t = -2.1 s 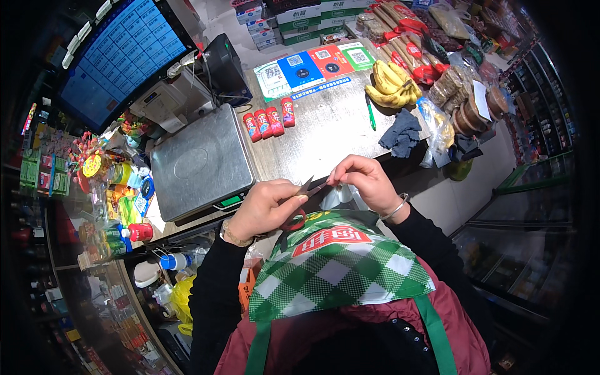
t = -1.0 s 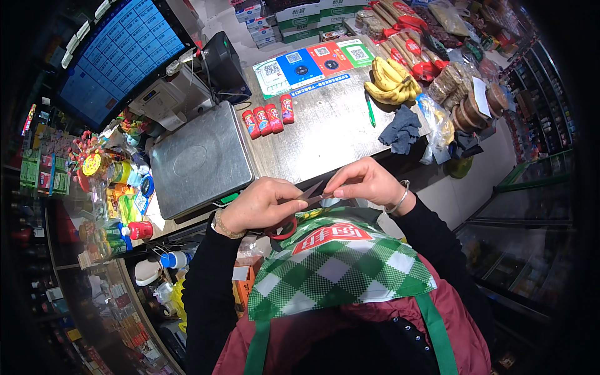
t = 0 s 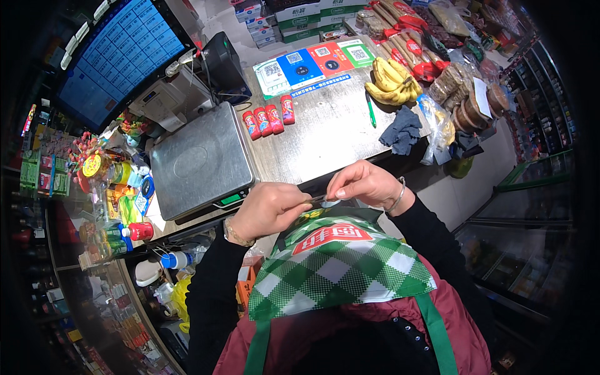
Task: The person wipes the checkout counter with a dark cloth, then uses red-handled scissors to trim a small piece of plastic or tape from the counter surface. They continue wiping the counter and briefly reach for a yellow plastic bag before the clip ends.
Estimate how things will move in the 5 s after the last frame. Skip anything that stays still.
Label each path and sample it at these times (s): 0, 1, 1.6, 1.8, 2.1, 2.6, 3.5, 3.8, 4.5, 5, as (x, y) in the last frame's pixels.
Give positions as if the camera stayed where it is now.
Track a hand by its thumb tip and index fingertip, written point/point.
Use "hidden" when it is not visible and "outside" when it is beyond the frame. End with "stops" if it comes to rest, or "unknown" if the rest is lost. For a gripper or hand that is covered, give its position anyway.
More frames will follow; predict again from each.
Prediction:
red-handled scissors: (305, 202) (297, 208) (285, 190) (276, 187) (275, 185) (274, 187) (279, 190) (279, 191) (301, 195) (302, 194)
left hand: (307, 208)/(308, 200) (303, 206)/(299, 205) (297, 194)/(302, 183) (293, 193)/(300, 177) (293, 194)/(301, 179) (291, 198)/(297, 177) (294, 200)/(303, 184) (294, 201)/(302, 186) (302, 203)/(302, 198) (302, 203)/(300, 198)
right hand: (339, 195)/(330, 193) (334, 190)/(325, 188) (337, 177)/(327, 173) (337, 177)/(327, 172) (338, 180)/(330, 175) (335, 186)/(325, 177) (335, 189)/(327, 184) (337, 183)/(327, 181) (351, 196)/(330, 187) (352, 196)/(331, 184)

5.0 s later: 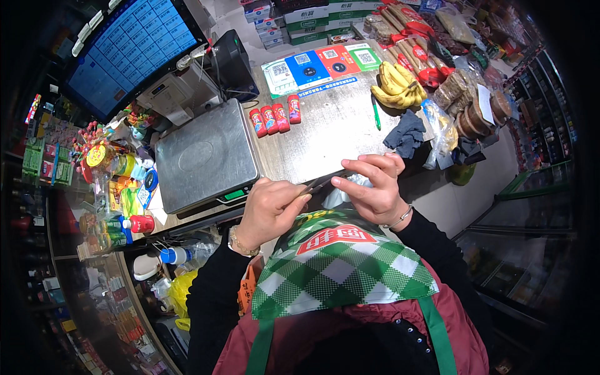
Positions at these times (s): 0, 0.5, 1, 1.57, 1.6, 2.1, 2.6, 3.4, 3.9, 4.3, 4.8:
red-handled scissors: (307, 190) (302, 187) (306, 189) (305, 185) (305, 185) (307, 184) (305, 181) (281, 178) (278, 176) stops
left hand: (306, 199)/(304, 195) (304, 195)/(303, 191) (310, 191)/(311, 186) (303, 193)/(303, 188) (303, 193)/(303, 188) (300, 191)/(305, 182) (300, 186)/(307, 177) (297, 186)/(305, 171) (296, 186)/(304, 172) (294, 188)/(302, 173) (291, 190)/(300, 175)
right hand: (355, 194)/(336, 181) (351, 187)/(357, 189) (347, 192)/(343, 186) (352, 194)/(347, 192) (353, 194)/(347, 193) (351, 195)/(346, 191) (348, 192)/(343, 187) stops

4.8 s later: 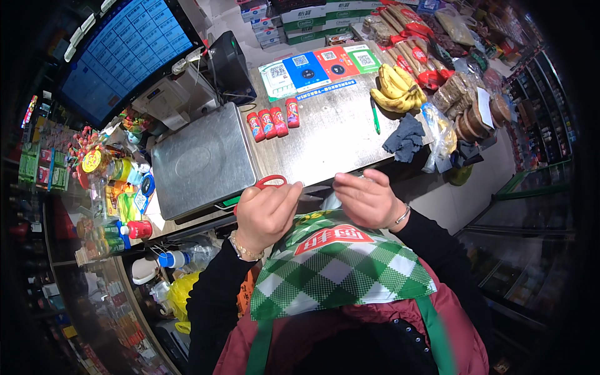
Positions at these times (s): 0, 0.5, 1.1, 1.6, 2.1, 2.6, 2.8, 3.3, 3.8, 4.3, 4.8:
right hand: (348, 201)/(342, 195) (347, 207)/(340, 204) (347, 210)/(341, 205) (348, 211)/(341, 206) (348, 212)/(341, 208) (347, 211)/(342, 207) (347, 210)/(341, 206) (347, 211)/(341, 206) (346, 210)/(340, 205) (344, 206)/(339, 201) (340, 215)/(335, 210)

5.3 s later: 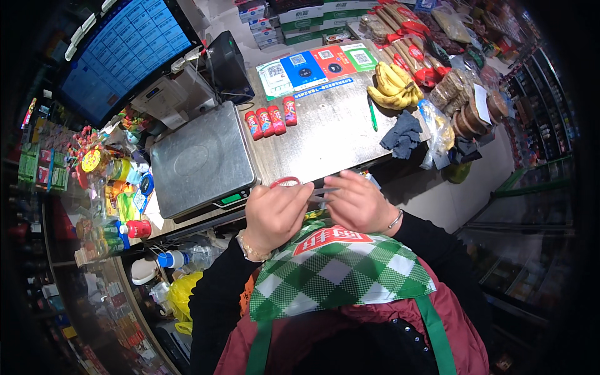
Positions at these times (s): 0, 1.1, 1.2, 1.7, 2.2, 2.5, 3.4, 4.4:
red-handled scissors: (292, 189) (334, 190) (330, 192) (329, 190) (328, 188) (328, 187) (426, 125) (431, 114)
left hand: (302, 198)/(309, 186) (270, 173)/(277, 163) (273, 178)/(274, 168) (279, 177)/(271, 169) (279, 176)/(270, 168) (285, 175)/(275, 166) (283, 190)/(279, 188) (334, 181)/(334, 179)
right hand: (332, 206)/(329, 195) (333, 224)/(338, 191) (335, 219)/(343, 185) (341, 208)/(347, 184) (341, 207)/(347, 183) (337, 205)/(345, 182) (424, 130)/(434, 132) (458, 151)/(457, 155)

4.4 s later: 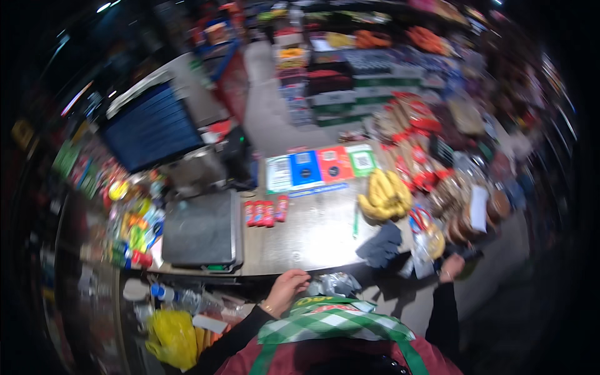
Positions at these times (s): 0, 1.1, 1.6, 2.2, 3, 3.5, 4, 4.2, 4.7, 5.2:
dark gray folded cloth: (459, 257) (303, 295) (461, 301) (496, 312) (515, 251) (505, 253) (476, 282) (480, 280) (486, 279) (492, 266)
yellow plastic bag of vegetables: (466, 271) (466, 271) (466, 271) (466, 271) (466, 271) (466, 271) (464, 258) stops
left hand: (304, 277)/(306, 275) (303, 260)/(330, 270) (422, 304)/(427, 290) (479, 303)/(476, 313) (503, 251)/(497, 259) (497, 248)/(486, 261) (480, 269)/(469, 279) (481, 267)/(472, 279) (486, 268)/(477, 279) (490, 267)/(481, 279)
right hand: (453, 254)/(453, 257) (304, 302)/(329, 277) (440, 299)/(438, 291) (462, 321)/(470, 313) (498, 268)/(496, 268) (487, 263)/(486, 261) (471, 262)/(470, 259) (485, 255)/(486, 257) (487, 239)/(484, 238) (482, 263)/(484, 253)

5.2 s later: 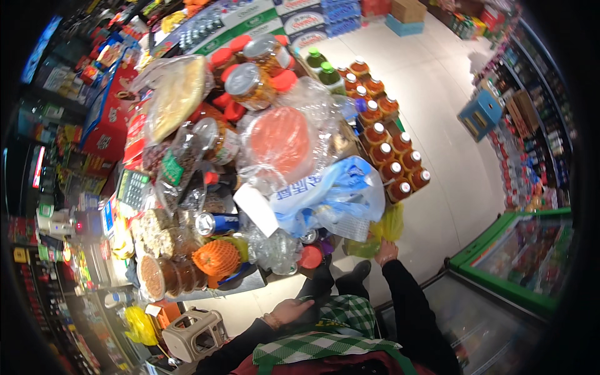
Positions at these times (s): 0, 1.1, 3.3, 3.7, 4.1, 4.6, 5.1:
dark gray folded cloth: (309, 305) (320, 314) (390, 287) (420, 264) (497, 222) (552, 187) (486, 144)
yellow plastic bag of vegetables: (378, 232) (378, 229) (448, 256) (483, 242) (518, 202) (489, 119) (394, 109)
left hand: (311, 303)/(301, 312) (323, 312)/(317, 300) (409, 268)/(400, 262) (449, 235)/(443, 240) (517, 186)/(513, 175) (546, 154)/(516, 126) (458, 128)/(427, 118)
right hand: (375, 255)/(383, 238) (364, 241)/(373, 233) (533, 272)/(526, 282) unknown

